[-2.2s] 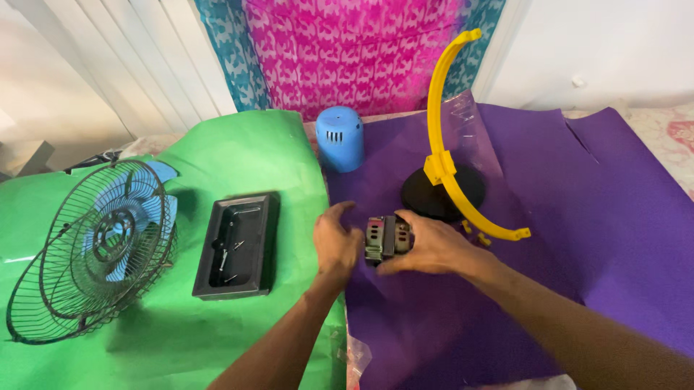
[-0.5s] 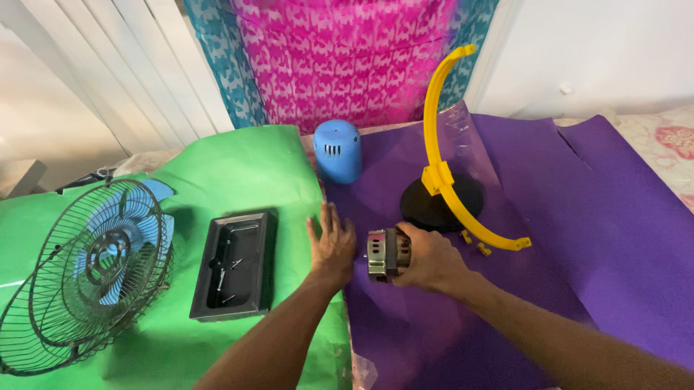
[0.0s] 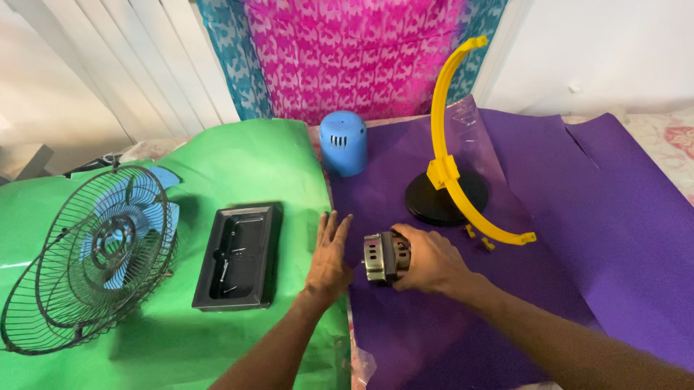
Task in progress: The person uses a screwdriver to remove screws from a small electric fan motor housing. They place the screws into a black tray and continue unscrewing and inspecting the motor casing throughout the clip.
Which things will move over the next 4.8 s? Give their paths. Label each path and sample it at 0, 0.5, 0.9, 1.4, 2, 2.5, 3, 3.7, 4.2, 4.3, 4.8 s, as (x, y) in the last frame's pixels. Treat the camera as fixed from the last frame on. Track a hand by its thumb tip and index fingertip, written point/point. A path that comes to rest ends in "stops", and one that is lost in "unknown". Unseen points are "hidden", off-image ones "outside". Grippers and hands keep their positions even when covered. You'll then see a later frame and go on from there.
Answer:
metal fan motor: (385, 257) (386, 256) (388, 254) (397, 252) (416, 242) (409, 230) (406, 228) (406, 228) (405, 226) (403, 230) (402, 233)
black-handled screwdriver: hidden hidden hidden (473, 282) (487, 273) (487, 253) (495, 256) (498, 250) (490, 248) (488, 244) (493, 242)
left hand: (342, 272)/(347, 216) (369, 266)/(370, 220) (374, 266)/(375, 229) (405, 254)/(389, 222) (420, 268)/(398, 213) (419, 257)/(391, 201) (364, 251)/(360, 256) (395, 214)/(382, 198) (420, 241)/(393, 202) (414, 243)/(397, 204) (392, 212)/(390, 207)
right hand: (398, 289)/(393, 231) (396, 286)/(394, 233) (398, 288)/(396, 232) (408, 249)/(422, 219) (438, 223)/(426, 191) (451, 227)/(433, 212) (454, 221)/(441, 212) (459, 215)/(443, 205) (444, 214)/(430, 207) (446, 216)/(431, 206) (442, 219)/(431, 216)

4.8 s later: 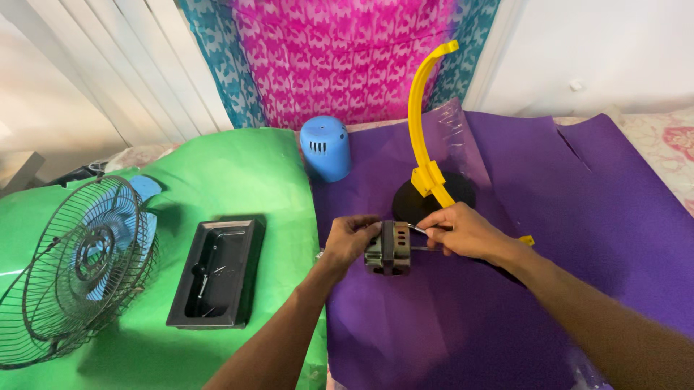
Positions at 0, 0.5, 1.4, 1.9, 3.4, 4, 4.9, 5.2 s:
black-handled screwdriver: (481, 259) (474, 243) (478, 239) (480, 235) (467, 253) (469, 253) (466, 252) (483, 244)
right hand: (429, 233)/(419, 229) (421, 229)/(411, 224) (416, 231)/(405, 228) (414, 234)/(405, 231) (411, 234)/(414, 238) (414, 237)/(413, 240) (411, 235)/(407, 240) (409, 238)/(404, 235)

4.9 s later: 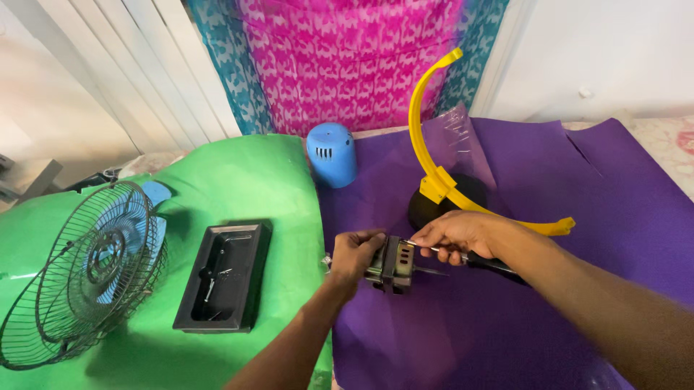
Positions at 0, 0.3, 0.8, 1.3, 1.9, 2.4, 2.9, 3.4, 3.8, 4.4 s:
black-handled screwdriver: (473, 259) (489, 251) (476, 263) (490, 237) (472, 261) (488, 246) (471, 259) (488, 249) (471, 256) (482, 255)

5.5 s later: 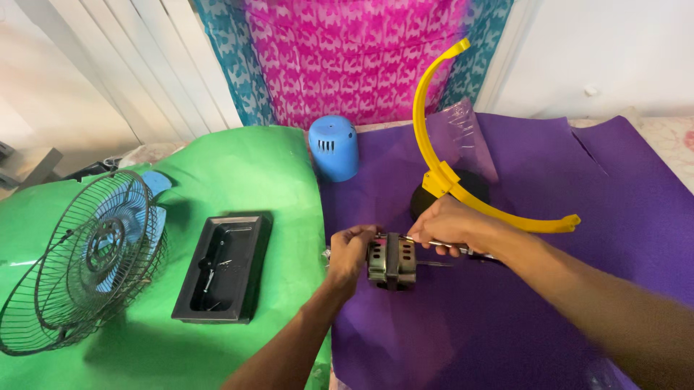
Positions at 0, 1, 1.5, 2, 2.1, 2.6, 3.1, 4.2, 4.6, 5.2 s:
metal fan motor: (393, 261) (393, 262) (393, 264) (391, 265) (389, 265) (393, 264) (392, 268) (373, 275) stops
black-handled screwdriver: (477, 253) (477, 251) (491, 230) (477, 259) (478, 265) (479, 275) (453, 305) stops
long silver screw: hidden hidden hidden hidden hidden hidden (401, 237) (319, 237) (290, 237) hidden
left hand: (373, 226)/(381, 227) (376, 235)/(381, 231) (379, 232)/(380, 233) (375, 225)/(379, 234) (377, 227)/(379, 234) (384, 228)/(385, 234) (390, 220)/(387, 222) (340, 215)/(353, 223) (279, 227)/(282, 225) (193, 256)/(219, 237)
right hand: (416, 239)/(413, 242) (420, 241)/(413, 241) (423, 242)/(412, 247) (420, 243)/(414, 241) (428, 242)/(423, 239) (434, 241)/(426, 235) (409, 240)/(408, 236) (353, 234)/(347, 228) (300, 231)/(294, 217) (264, 208)/(243, 242)

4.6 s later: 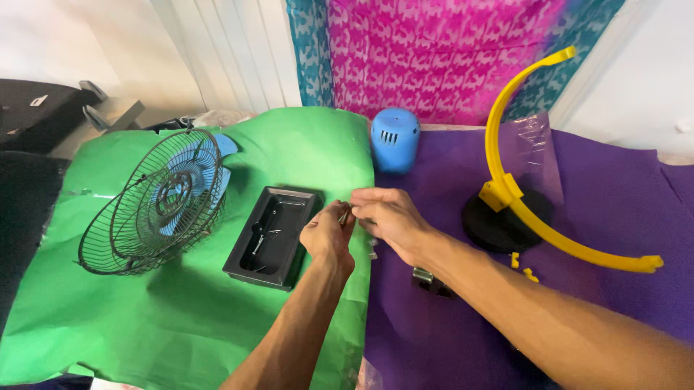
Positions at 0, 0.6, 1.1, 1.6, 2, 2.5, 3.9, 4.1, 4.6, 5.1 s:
metal fan motor: (432, 278) (432, 278) (432, 278) (432, 278) (454, 258) (458, 260) (460, 223) (461, 221) (459, 224) (466, 234)
black-handled screwdriver: (514, 311) (514, 311) (514, 311) (514, 311) (514, 311) (514, 311) (514, 311) (514, 311) (506, 312) (544, 274)
long silver screw: (345, 216) hidden hidden (279, 213) stops
left hand: (337, 204)/(339, 203) (255, 216)/(279, 203) (294, 200)/(294, 193) (418, 216)/(415, 216) (434, 224)/(427, 240) (455, 233)/(436, 253) (455, 261)/(431, 207) (466, 257)/(428, 196) (461, 263)/(437, 209) (459, 268)/(443, 214)
right hand: (359, 210)/(353, 196) (330, 182)/(301, 212) (333, 188)/(313, 207) (459, 209)/(454, 207) (462, 242)/(463, 252) (463, 239)/(472, 269) (464, 257)/(471, 215) (476, 260)/(490, 216) (480, 304)/(489, 279) (504, 231)/(498, 242)

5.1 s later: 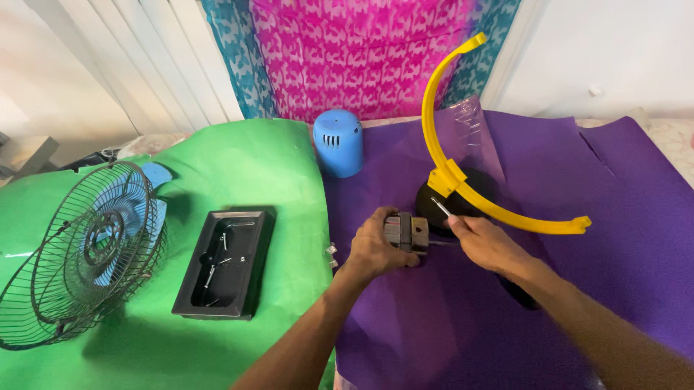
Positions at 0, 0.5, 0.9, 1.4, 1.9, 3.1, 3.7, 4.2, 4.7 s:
black-handled screwdriver: (488, 258) (483, 248) (501, 230) (507, 224) (492, 227) (499, 215) (495, 221) (500, 204) (493, 222)
left hand: (414, 264)/(393, 212) (395, 216)/(395, 214) (395, 217)/(390, 217) (396, 218)/(395, 218) (393, 218)/(394, 217) (395, 216)/(391, 216) (397, 215)/(396, 219) (392, 214)/(387, 218) (388, 215)/(388, 217)
right hand: (451, 220)/(449, 230) (441, 211)/(425, 186) (433, 222)/(419, 218) (438, 222)/(421, 223) (431, 220)/(419, 222) (422, 219)/(423, 220) (423, 219)/(427, 223) (426, 220)/(417, 215) (426, 217)/(416, 218)

